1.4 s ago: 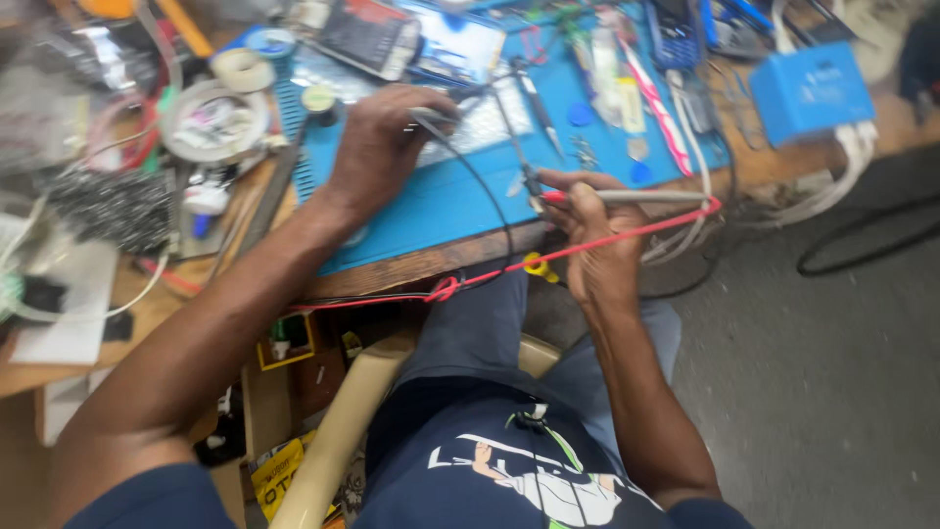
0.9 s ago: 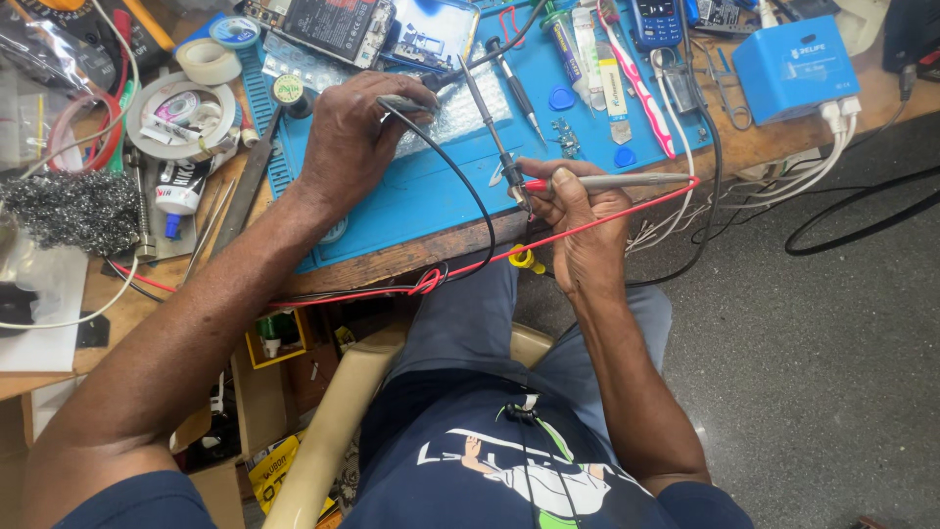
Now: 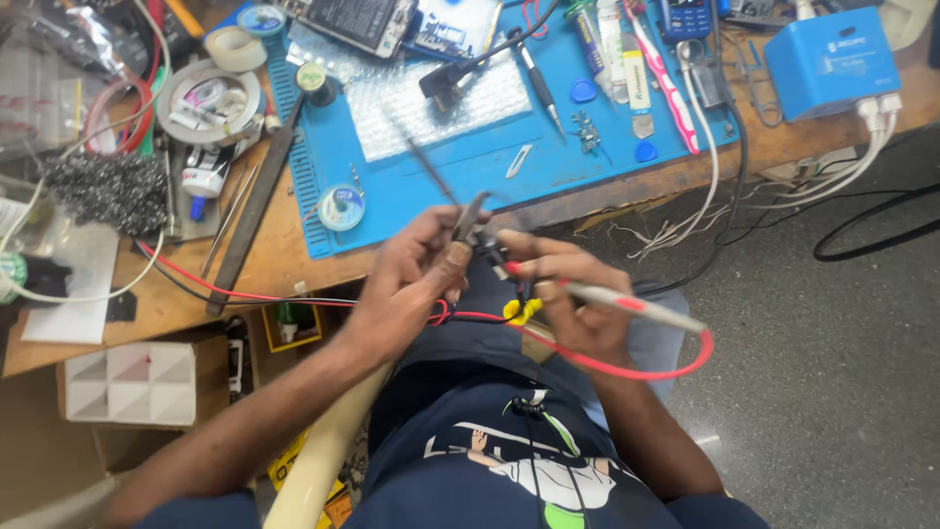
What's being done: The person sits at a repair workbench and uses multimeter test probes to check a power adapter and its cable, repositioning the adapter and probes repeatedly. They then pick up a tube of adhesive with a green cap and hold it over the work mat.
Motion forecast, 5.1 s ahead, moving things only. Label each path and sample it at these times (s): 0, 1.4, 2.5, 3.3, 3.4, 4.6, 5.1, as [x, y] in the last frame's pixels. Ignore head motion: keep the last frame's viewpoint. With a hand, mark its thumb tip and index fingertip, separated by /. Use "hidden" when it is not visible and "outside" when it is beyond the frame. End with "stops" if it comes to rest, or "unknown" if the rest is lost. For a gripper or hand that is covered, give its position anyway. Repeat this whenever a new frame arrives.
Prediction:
soldering iron with yellow handle: [485, 242] [533, 233] [450, 223] [511, 189] [499, 201] [458, 164] [551, 208]
left hand: [467, 250]/[481, 227] [424, 362]/[433, 328] [418, 208]/[430, 194] [528, 258]/[457, 158] [521, 250]/[448, 151] [490, 203]/[482, 161] [540, 232]/[563, 201]
right hand: [539, 276]/[528, 262] [544, 265]/[541, 257] [515, 290]/[516, 270] [541, 294]/[557, 258] [547, 295]/[559, 260] [526, 287]/[531, 252] [622, 194]/[616, 147]

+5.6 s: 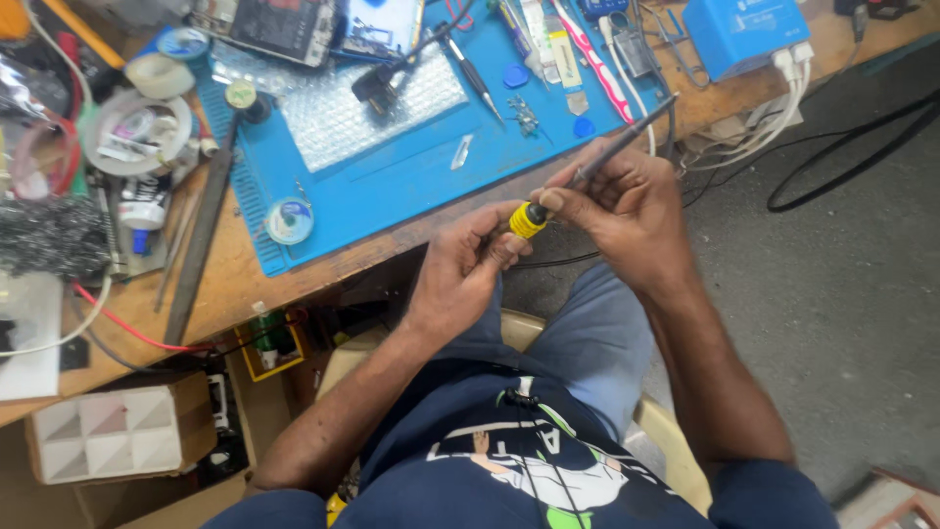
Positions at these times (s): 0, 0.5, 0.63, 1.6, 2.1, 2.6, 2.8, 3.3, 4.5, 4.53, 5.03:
soldering iron with yellow handle: [535, 215] [700, 156] outside hidden hidden hidden hidden hidden hidden hidden hidden
black power plug with cord: [374, 88] [374, 88] [374, 88] [374, 88] [392, 110] [402, 128] [400, 139] [407, 176] [394, 150] [400, 150] [407, 146]
left hand: [515, 242]/[530, 216] [635, 231]/[631, 143] [614, 255]/[606, 149] [353, 147]/[351, 75] [377, 104]/[400, 84] [391, 144]/[411, 107] [405, 174]/[406, 114] [419, 204]/[410, 144] [389, 159]/[401, 127] [397, 161]/[407, 129] [459, 159]/[459, 138]
right hand: [549, 198]/[553, 187] [740, 217]/[773, 161] outside unknown

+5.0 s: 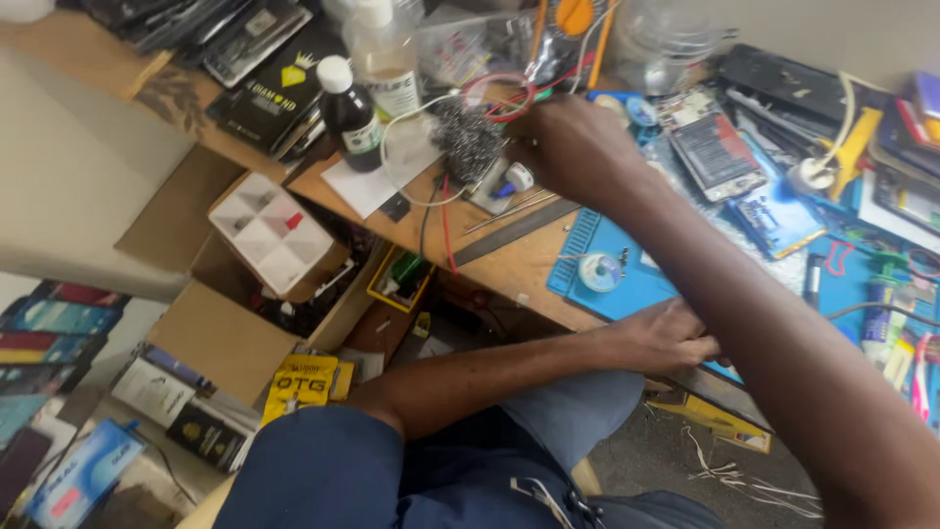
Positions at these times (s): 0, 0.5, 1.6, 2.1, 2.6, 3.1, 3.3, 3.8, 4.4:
steel wool scourer: [470, 140] [617, 118] [745, 301] [793, 339] hidden hidden hidden [751, 306] [741, 331]
left hand: [733, 350]/[742, 333] [714, 312]/[733, 298] [714, 293]/[710, 283] [704, 292]/[703, 299] [705, 260]/[694, 239] [712, 291]/[708, 276] [662, 265]/[669, 257] [736, 331]/[732, 312] [731, 328]/[721, 314]
right hand: [517, 156]/[518, 150] [682, 132]/[697, 136] [738, 306]/[752, 312] [771, 354]/[786, 353] [677, 310]/[698, 283] [673, 281]/[691, 263] [774, 374]/[789, 364] [749, 342]/[768, 337] [755, 328]/[760, 326]

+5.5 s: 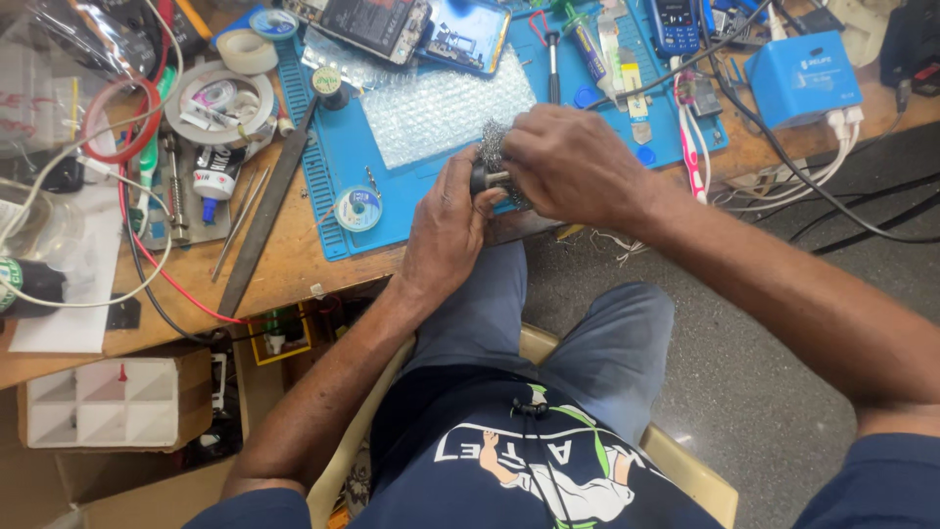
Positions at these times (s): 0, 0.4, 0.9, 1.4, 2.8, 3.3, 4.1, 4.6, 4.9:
black power plug with cord: [483, 178] [479, 164] [470, 163] [461, 171] [468, 166] [467, 168] [473, 177] [475, 187] [475, 188]
steel wool scourer: [499, 153] [594, 93] [392, 82] [151, 69] stops
small scalpel blade: [535, 193] [535, 193] [535, 193] hidden [531, 145] [528, 137] [521, 123] [529, 130] [533, 134]
left hand: [499, 187]/[479, 140] [488, 174]/[490, 134] [485, 178]/[484, 133] [482, 185]/[471, 142] [487, 178]/[475, 164] [490, 180]/[474, 162] [493, 198]/[472, 150] [492, 213]/[479, 164] [490, 217]/[474, 169]
right hand: [512, 165]/[522, 160] [625, 108]/[629, 86] [628, 33]/[618, 5] [559, 205]/[550, 201] [545, 148]/[532, 133] [502, 158]/[486, 144] [526, 127]/[521, 112] [526, 166]/[520, 155] [542, 140]/[540, 125]

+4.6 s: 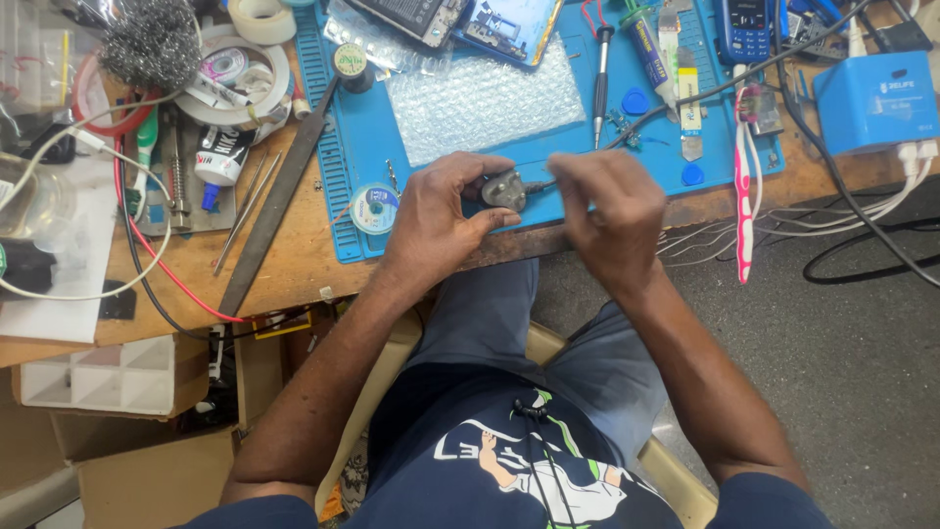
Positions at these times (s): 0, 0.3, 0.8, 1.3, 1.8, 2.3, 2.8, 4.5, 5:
black power plug with cord: [502, 191] [502, 193] [500, 196] [499, 199] [503, 197] [503, 195] [491, 142] hidden hidden
small scalpel blade: [569, 135] [574, 139] [531, 182] [521, 190] [534, 183] [547, 188] [558, 192] [567, 186] [567, 186]
left hand: [518, 221]/[510, 166] [516, 225]/[503, 171] [509, 217]/[516, 170] [502, 215]/[518, 171] [501, 214]/[521, 168] [506, 213]/[518, 165] [513, 163]/[507, 119] [504, 273]/[449, 188] [493, 278]/[442, 186]
right hand: [562, 174]/[557, 162] [583, 148]/[584, 132] [558, 184]/[548, 180] [553, 190]/[539, 183] [569, 182]/[548, 178] [573, 211]/[549, 199] [566, 194]/[566, 174] unknown

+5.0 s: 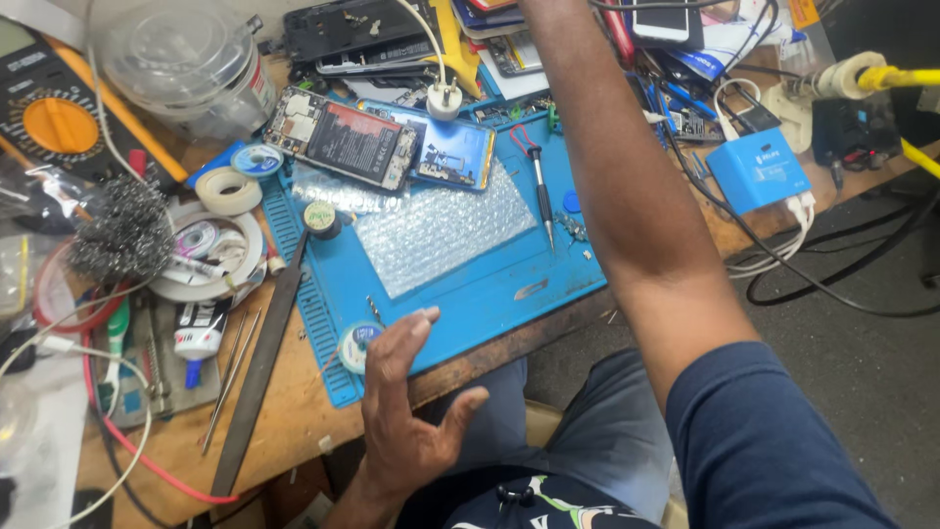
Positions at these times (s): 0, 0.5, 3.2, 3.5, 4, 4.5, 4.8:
opened phone with exposed black battery: [344, 140] [344, 140] [344, 140] [344, 140] [344, 140] [373, 143] [400, 118]
opened blue phone body: [445, 151] [445, 151] [445, 151] [445, 151] [445, 151] [455, 151] [464, 158]
left hand: [488, 392]/[425, 320] [450, 350]/[431, 308] unknown

